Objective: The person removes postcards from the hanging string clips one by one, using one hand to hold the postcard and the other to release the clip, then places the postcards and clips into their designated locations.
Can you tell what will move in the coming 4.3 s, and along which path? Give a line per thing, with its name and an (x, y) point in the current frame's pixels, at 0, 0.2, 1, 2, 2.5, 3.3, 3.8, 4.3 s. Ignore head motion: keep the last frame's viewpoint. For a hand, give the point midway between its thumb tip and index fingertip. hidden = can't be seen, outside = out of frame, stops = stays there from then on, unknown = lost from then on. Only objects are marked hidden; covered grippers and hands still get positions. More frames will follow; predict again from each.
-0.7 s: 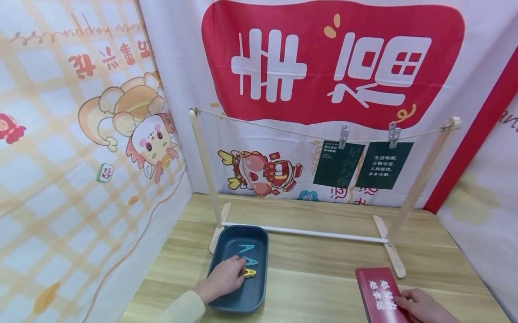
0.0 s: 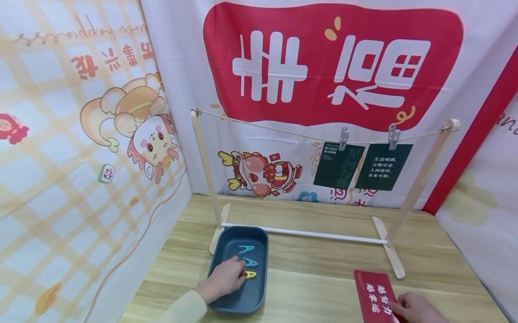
left hand: (241, 276) (242, 266) (255, 234) (275, 203) (296, 185) (324, 155) (340, 136) (346, 130)
right hand: (384, 306) (385, 305) (381, 283) (375, 238) (369, 218) (352, 193) (351, 180) (348, 176)

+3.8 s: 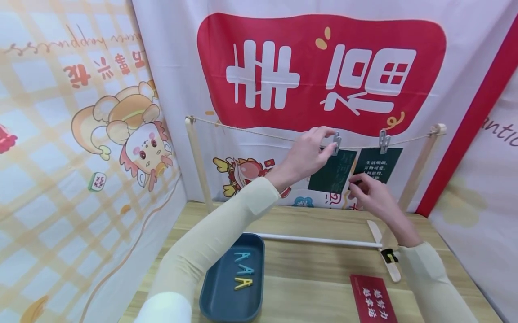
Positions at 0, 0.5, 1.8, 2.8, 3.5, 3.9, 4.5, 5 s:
green postcard with small corner text: (333, 171) (333, 171) (332, 173) (333, 175) (335, 195) (341, 208) (348, 213) (358, 220)
gray clothespin: (336, 144) (335, 138) hidden (344, 134) (325, 131) (305, 154) (291, 173) (270, 201)
left hand: (332, 141) (338, 135) (341, 141) (345, 124) (325, 134) (303, 155) (284, 174) (265, 204)
right hand: (344, 184) (341, 180) (336, 186) (337, 191) (343, 212) (351, 224) (357, 229) (366, 237)

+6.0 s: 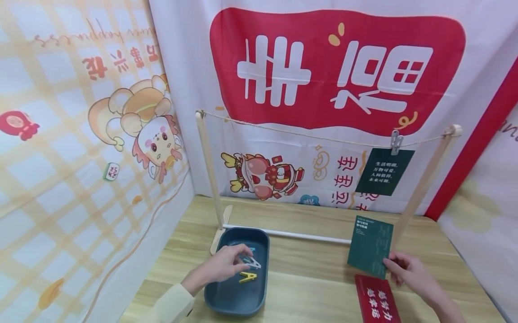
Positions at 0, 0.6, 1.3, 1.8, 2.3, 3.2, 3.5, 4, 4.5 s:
green postcard with small corner text: (370, 246) (373, 269) (379, 294) (377, 298) (377, 299) (379, 302) stops
gray clothespin: (252, 263) (247, 281) (245, 287) (248, 284) stops
left hand: (249, 262) (242, 280) (241, 287) (242, 286) (241, 283) (245, 231) (255, 220) (286, 206) (316, 192)
right hand: (378, 261) (384, 283) (392, 307) (394, 313) (390, 314) (383, 259) (391, 235) (394, 205) (399, 184)

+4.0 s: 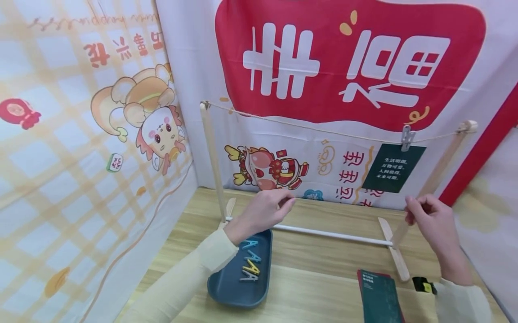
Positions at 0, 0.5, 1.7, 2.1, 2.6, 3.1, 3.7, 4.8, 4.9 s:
green postcard with four lines of text: (393, 168) (393, 168) (393, 168) (393, 168) (394, 170) (396, 171) (395, 171) (385, 183) (382, 186)
left hand: (291, 202) (323, 188) (386, 140) (403, 132) (413, 135) (417, 137) (413, 134) (403, 123) (402, 128)
right hand: (402, 203) (408, 181) (413, 168) (406, 168) (407, 170) (409, 170) (408, 171) (398, 184) (396, 186)

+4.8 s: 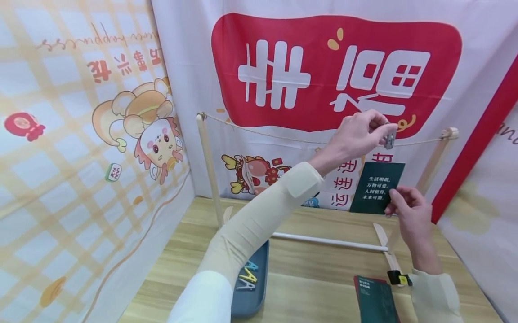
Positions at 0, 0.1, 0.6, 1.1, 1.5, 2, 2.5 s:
green postcard with four lines of text: (376, 188) (374, 190) (378, 211) (375, 232) (371, 255) (374, 284) hidden
gray clothespin: (389, 140) (388, 144) (367, 144) (328, 159) (293, 176) (261, 213) hidden
left hand: (387, 130) (386, 135) (358, 138) (315, 162) (283, 181) (252, 216) unknown
right hand: (388, 188) (385, 190) (385, 207) (380, 229) (375, 252) (378, 280) unknown

